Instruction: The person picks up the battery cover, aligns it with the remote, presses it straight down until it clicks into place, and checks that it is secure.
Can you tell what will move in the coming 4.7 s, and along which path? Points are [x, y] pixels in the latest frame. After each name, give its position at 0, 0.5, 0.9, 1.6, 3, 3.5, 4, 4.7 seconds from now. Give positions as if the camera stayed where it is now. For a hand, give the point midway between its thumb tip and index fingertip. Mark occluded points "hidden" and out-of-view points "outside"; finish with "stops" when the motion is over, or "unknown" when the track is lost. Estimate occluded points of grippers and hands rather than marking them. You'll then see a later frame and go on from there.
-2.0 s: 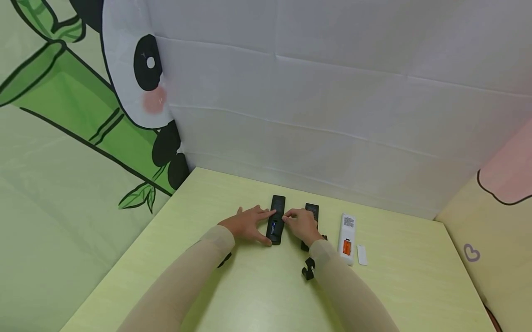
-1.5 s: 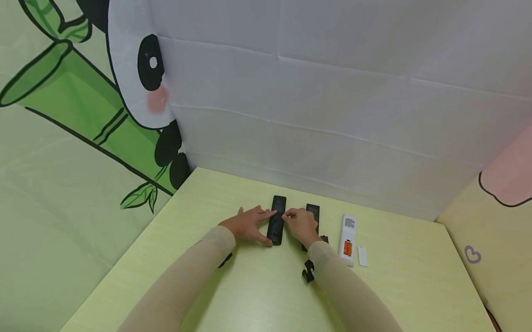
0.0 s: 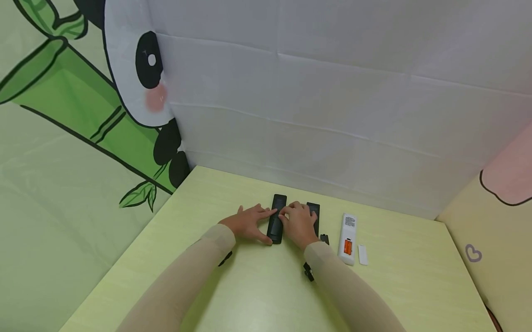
black battery cover: [277, 227] [276, 227] [276, 226] [279, 225] [276, 222] [277, 223] [277, 222] [281, 216]
right hand: [272, 216] [271, 215] [271, 215] [273, 214] [268, 214] [270, 216] [271, 215] [281, 202]

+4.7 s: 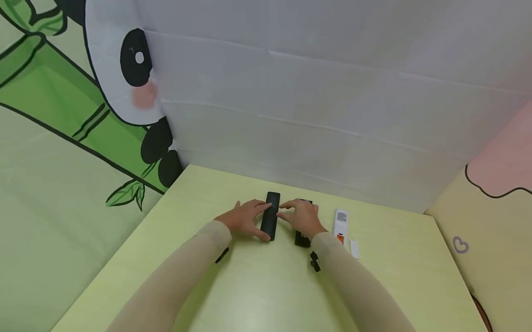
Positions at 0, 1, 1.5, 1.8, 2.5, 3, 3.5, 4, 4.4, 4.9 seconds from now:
black battery cover: [313, 247] [313, 247] [313, 247] [313, 247] [312, 248] [312, 246] [311, 244] [308, 240] [305, 237] [303, 236]
left hand: [263, 219] [276, 227] [283, 231] [287, 234] stops
right hand: [271, 210] [291, 219] [299, 230] [304, 234] [304, 235] [304, 233] [304, 231] [301, 228] stops

